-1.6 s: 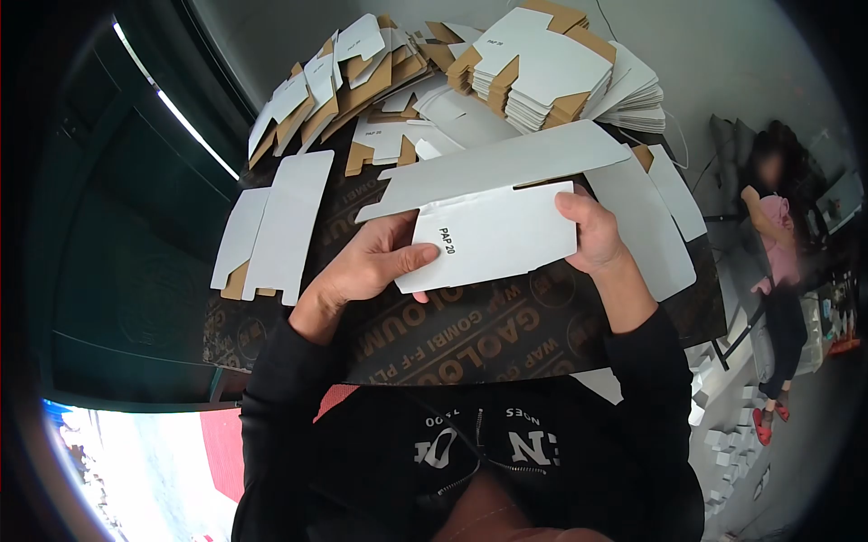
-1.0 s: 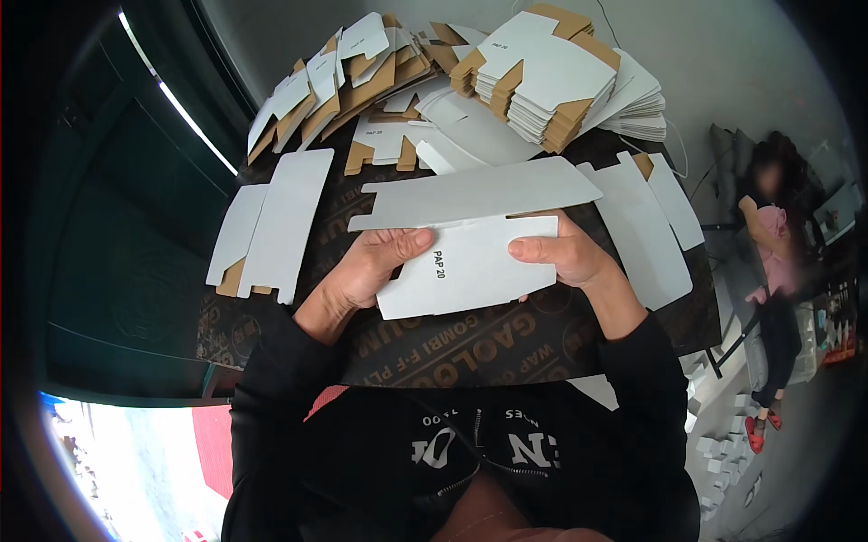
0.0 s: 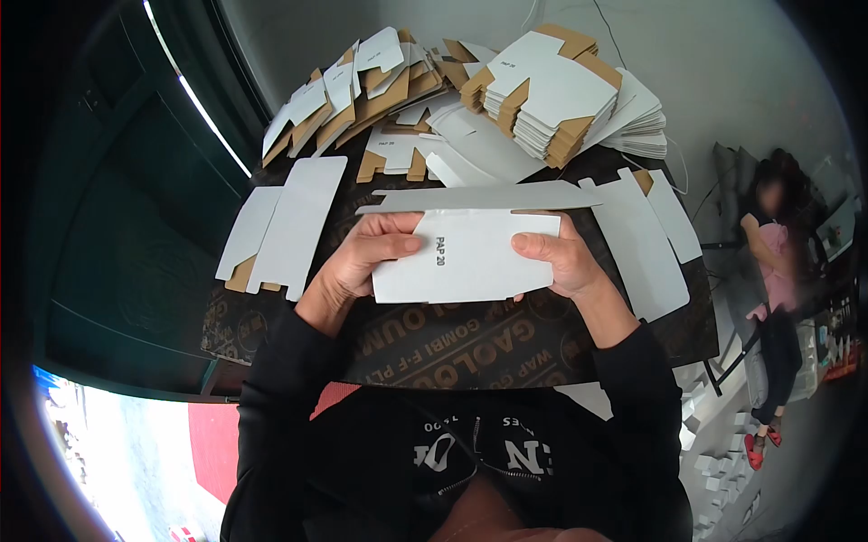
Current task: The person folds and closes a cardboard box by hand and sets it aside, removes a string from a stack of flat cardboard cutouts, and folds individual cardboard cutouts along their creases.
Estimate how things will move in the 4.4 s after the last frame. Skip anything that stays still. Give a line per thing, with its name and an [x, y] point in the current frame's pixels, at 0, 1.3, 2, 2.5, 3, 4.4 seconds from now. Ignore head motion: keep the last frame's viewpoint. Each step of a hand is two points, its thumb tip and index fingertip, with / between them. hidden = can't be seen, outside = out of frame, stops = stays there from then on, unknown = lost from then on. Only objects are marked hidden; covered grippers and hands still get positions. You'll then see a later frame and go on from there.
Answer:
white cardboard box cutout: [468, 237] [467, 234] [467, 233] [483, 265] [470, 265] [501, 287]
left hand: [419, 248]/[443, 227] [414, 267]/[434, 241] [427, 254]/[441, 233] [433, 256]/[455, 226] [421, 251]/[448, 232] [442, 281]/[468, 264]
right hand: [515, 246]/[494, 225] [531, 224]/[507, 209] [527, 223]/[509, 205] [546, 245]/[558, 238] [451, 278]/[461, 210] [445, 331]/[472, 239]

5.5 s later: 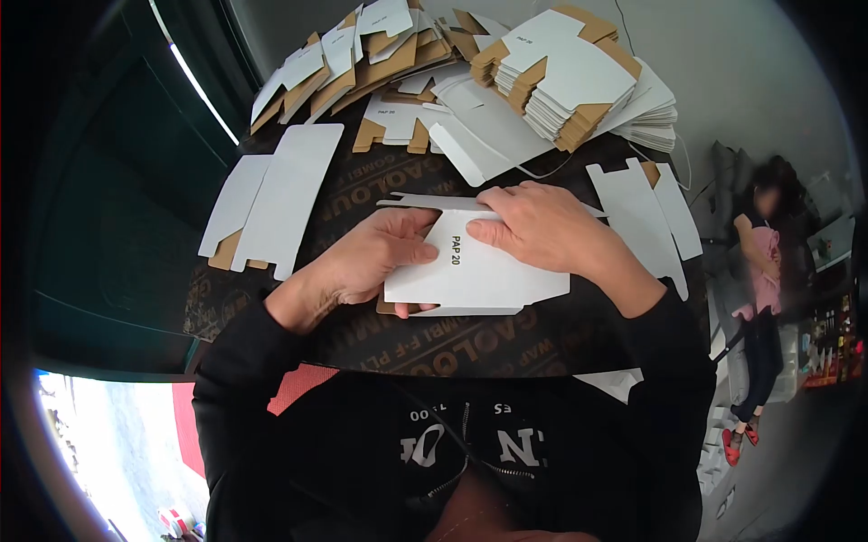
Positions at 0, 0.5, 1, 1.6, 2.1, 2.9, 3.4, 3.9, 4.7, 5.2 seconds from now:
white cardboard box cutout: [481, 257] [482, 271] [489, 262] [517, 259] [498, 272] [488, 274] [496, 271] [480, 260] [512, 183] [556, 243]
left hand: [430, 254]/[451, 234] [435, 305]/[453, 286] [422, 295]/[429, 259] [464, 266]/[512, 190] [481, 298]/[486, 233] [478, 336]/[474, 248] [485, 298]/[481, 230] [418, 204]/[413, 196] [375, 153]/[378, 176] [468, 259]/[458, 273]
right hand: [475, 231]/[499, 197] [500, 292]/[476, 206] [513, 286]/[486, 196] [522, 252]/[485, 203] [505, 262]/[495, 215] [490, 257]/[488, 213] [504, 242]/[504, 210] [500, 246]/[503, 206] [613, 155]/[571, 161] [718, 163]/[685, 142]

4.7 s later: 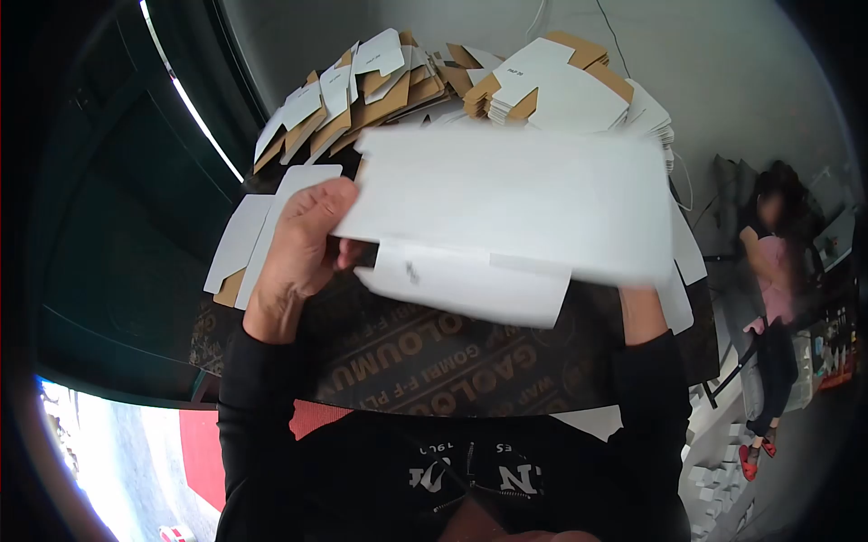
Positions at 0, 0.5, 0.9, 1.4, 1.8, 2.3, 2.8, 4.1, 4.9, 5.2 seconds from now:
white cardboard box cutout: [502, 224] [550, 281] [526, 271] [500, 281] [540, 240] [529, 250] [520, 279] [508, 310] [520, 316] [515, 318]
left hand: [365, 199]/[369, 222] [461, 302]/[451, 315] [451, 311]/[437, 325] [439, 317]/[429, 324] [454, 296]/[442, 295] [453, 290]/[465, 275] [458, 333]/[455, 336] [473, 327]/[481, 308] [479, 309]/[500, 269] [470, 317]/[494, 264]
right hand: [606, 186]/[564, 196] [715, 182]/[680, 164] [537, 253]/[543, 209] [496, 276]/[509, 233] [623, 195]/[632, 182] [613, 213]/[614, 192] [523, 274]/[534, 222] [509, 356]/[510, 331] [552, 262]/[569, 270] [529, 263]/[551, 272]

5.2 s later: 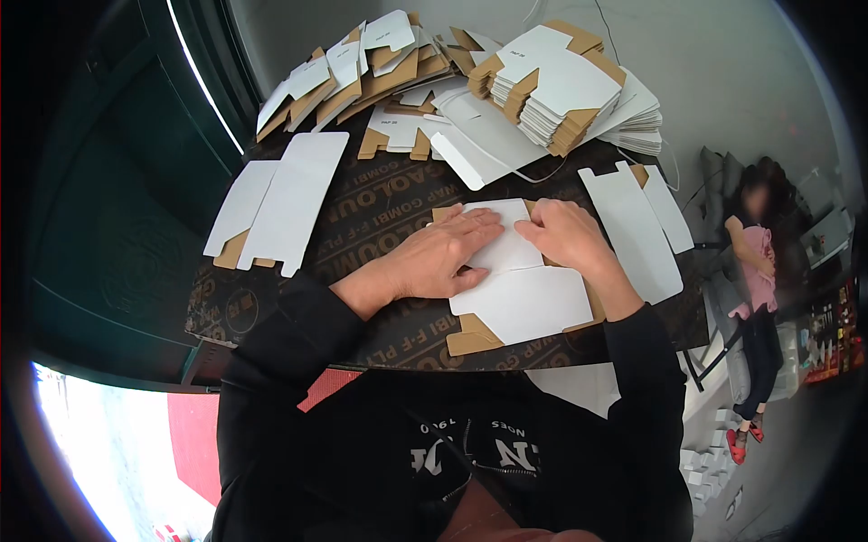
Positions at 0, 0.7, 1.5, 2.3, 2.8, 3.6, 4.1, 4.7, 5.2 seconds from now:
white cardboard box cutout: [518, 275] [513, 253] [496, 168] [513, 181] [462, 189] [468, 163] [438, 178] [479, 204] [496, 239]
left hand: [475, 273]/[498, 222] [427, 185]/[431, 141] [446, 192]/[457, 173] [440, 187]/[454, 188] [390, 162]/[400, 166] [356, 136]/[370, 135] [387, 149]/[399, 156] [428, 197]/[436, 206] [445, 267]/[453, 268]
right hand: [530, 224]/[550, 234] [541, 204]/[552, 222] [541, 180]/[524, 180] [464, 245]/[451, 240] [601, 178]/[585, 177] [573, 163]/[558, 163] [524, 204]/[512, 202] [554, 187]/[536, 178] [526, 219]/[514, 190]

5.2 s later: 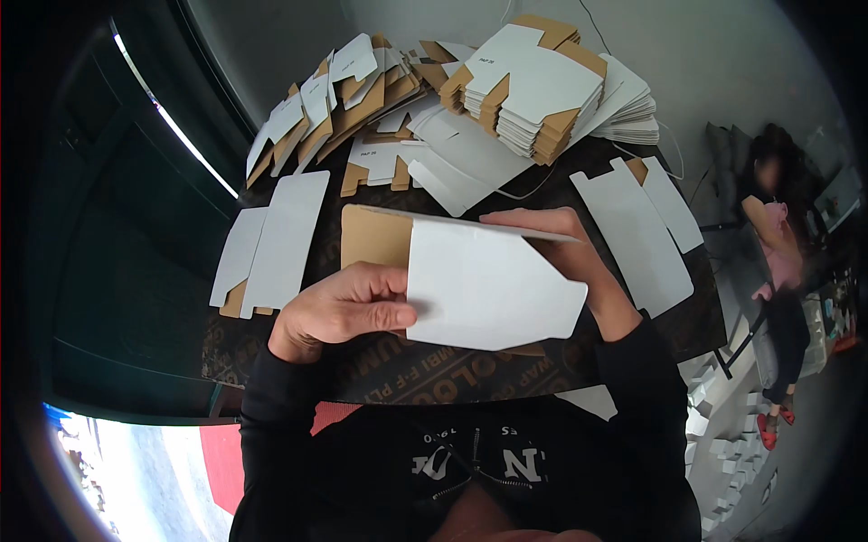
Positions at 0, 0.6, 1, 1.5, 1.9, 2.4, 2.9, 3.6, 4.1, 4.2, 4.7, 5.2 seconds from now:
white cardboard box cutout: [468, 278] [488, 223] [480, 234] [471, 284] [456, 209] [505, 218] [457, 207] [460, 209] [463, 258] [453, 260] [448, 233] [439, 241]
left hand: [412, 317]/[424, 314] [309, 231]/[377, 244] [341, 203]/[358, 191] [390, 291]/[402, 261] [392, 247]/[393, 217] [434, 281]/[437, 212] [392, 238]/[386, 206] [415, 244]/[441, 235] [385, 247]/[405, 254] [309, 236]/[367, 240] [363, 245]/[372, 217] [350, 283]/[386, 224]
right hand: [503, 249]/[486, 220] [539, 225]/[521, 198] [551, 208]/[538, 190] [528, 219]/[514, 208] [587, 181]/[545, 143] [574, 172]/[545, 165] [582, 180]/[546, 142] [563, 186]/[556, 161] [566, 179]/[568, 193] [560, 181]/[561, 194] [563, 180]/[553, 190] [571, 177]/[548, 180]

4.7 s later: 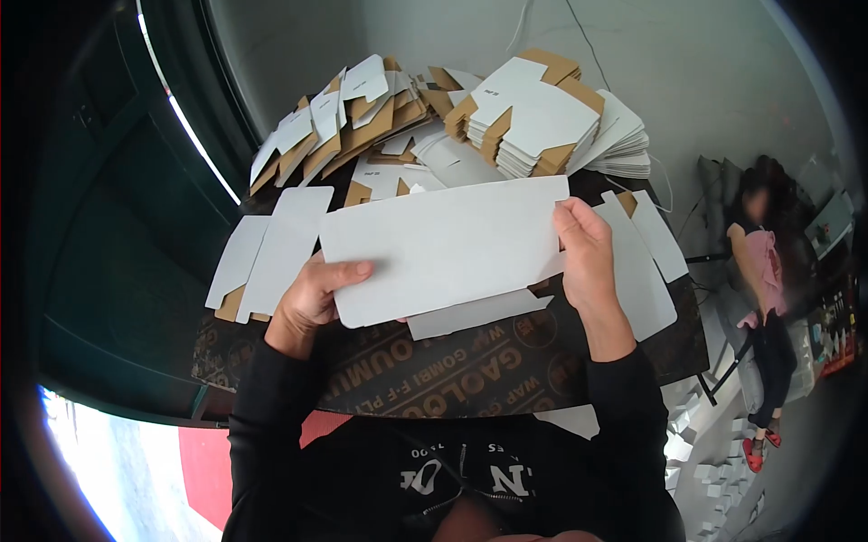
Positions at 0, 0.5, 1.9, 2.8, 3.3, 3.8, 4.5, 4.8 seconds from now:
white cardboard box cutout: [448, 255] [439, 261] [425, 219] [503, 216] [467, 156] [482, 189] [507, 226] [505, 230]
left hand: [368, 260]/[375, 235] [354, 295]/[389, 243] [301, 306]/[355, 215] [437, 320]/[472, 280] [326, 202]/[334, 152] [425, 296]/[421, 83] [442, 321]/[439, 119] [437, 328]/[444, 127]
right hand: [557, 211]/[547, 220] [564, 209]/[543, 210] [591, 199]/[557, 200] [556, 217]/[536, 206] [553, 182]/[533, 178] [560, 167]/[567, 170] [549, 201]/[565, 208] [554, 208]/[572, 213]

